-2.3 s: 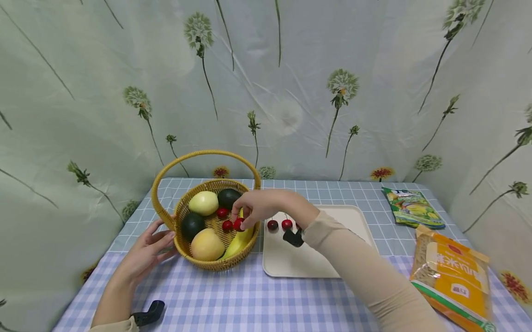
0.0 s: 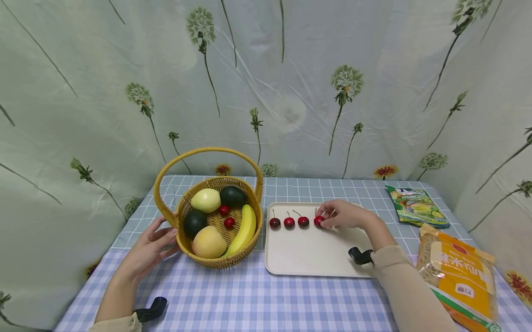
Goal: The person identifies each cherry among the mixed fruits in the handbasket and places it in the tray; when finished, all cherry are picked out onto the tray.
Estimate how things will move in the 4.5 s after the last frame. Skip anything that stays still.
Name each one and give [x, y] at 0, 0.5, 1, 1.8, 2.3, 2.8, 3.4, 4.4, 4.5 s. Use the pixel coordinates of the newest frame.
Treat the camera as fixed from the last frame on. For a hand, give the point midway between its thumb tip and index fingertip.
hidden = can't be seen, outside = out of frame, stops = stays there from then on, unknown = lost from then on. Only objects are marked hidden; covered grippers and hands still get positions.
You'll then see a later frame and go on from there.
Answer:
right hand: [318, 223] [317, 222] [317, 221] [307, 207] [285, 207] [258, 215] [230, 219] [218, 221] [219, 224]

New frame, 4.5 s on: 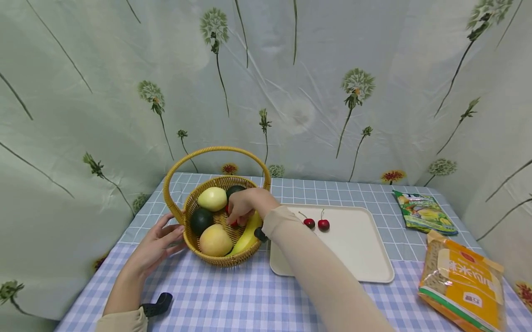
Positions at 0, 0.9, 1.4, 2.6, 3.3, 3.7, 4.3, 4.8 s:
red cherry: [235, 224] hidden hidden hidden hidden [252, 216] [299, 212] [332, 214]
right hand: [225, 223] [222, 226] [227, 234] [230, 234] [231, 225] [248, 219] [296, 214] [329, 216]

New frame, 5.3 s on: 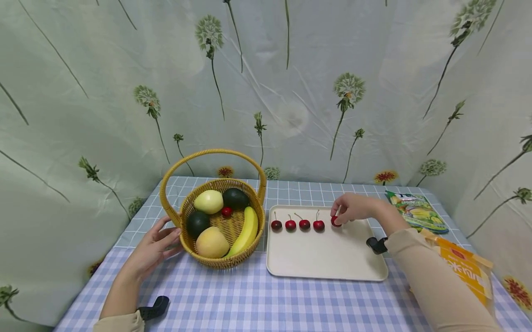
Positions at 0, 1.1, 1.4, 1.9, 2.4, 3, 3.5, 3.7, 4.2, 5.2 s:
right hand: [333, 223] [332, 227] [332, 226] [328, 208] [287, 206] [240, 212] [219, 210] [216, 211] [220, 218] [221, 227]

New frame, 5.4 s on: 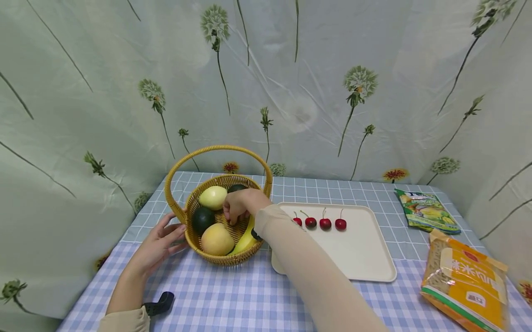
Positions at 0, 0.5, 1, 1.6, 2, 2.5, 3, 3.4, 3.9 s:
red cherry: hidden [228, 221] [229, 223] [238, 218] [243, 220] [252, 223] [254, 223] [260, 223] [273, 222]
right hand: [227, 224] [227, 225] [228, 227] [233, 222] [238, 224] [247, 226] [249, 227] [256, 227] [269, 226]

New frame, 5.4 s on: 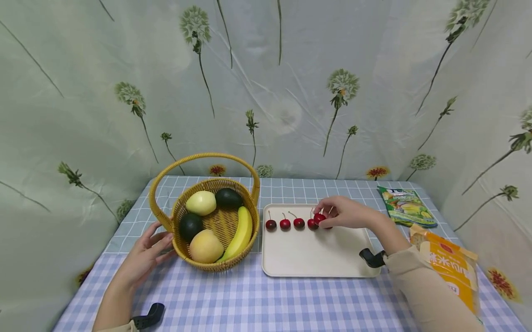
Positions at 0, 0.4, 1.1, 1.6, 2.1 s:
red cherry: [319, 218] [334, 217] [345, 221] stops
right hand: [316, 222] [330, 222] [341, 225] stops

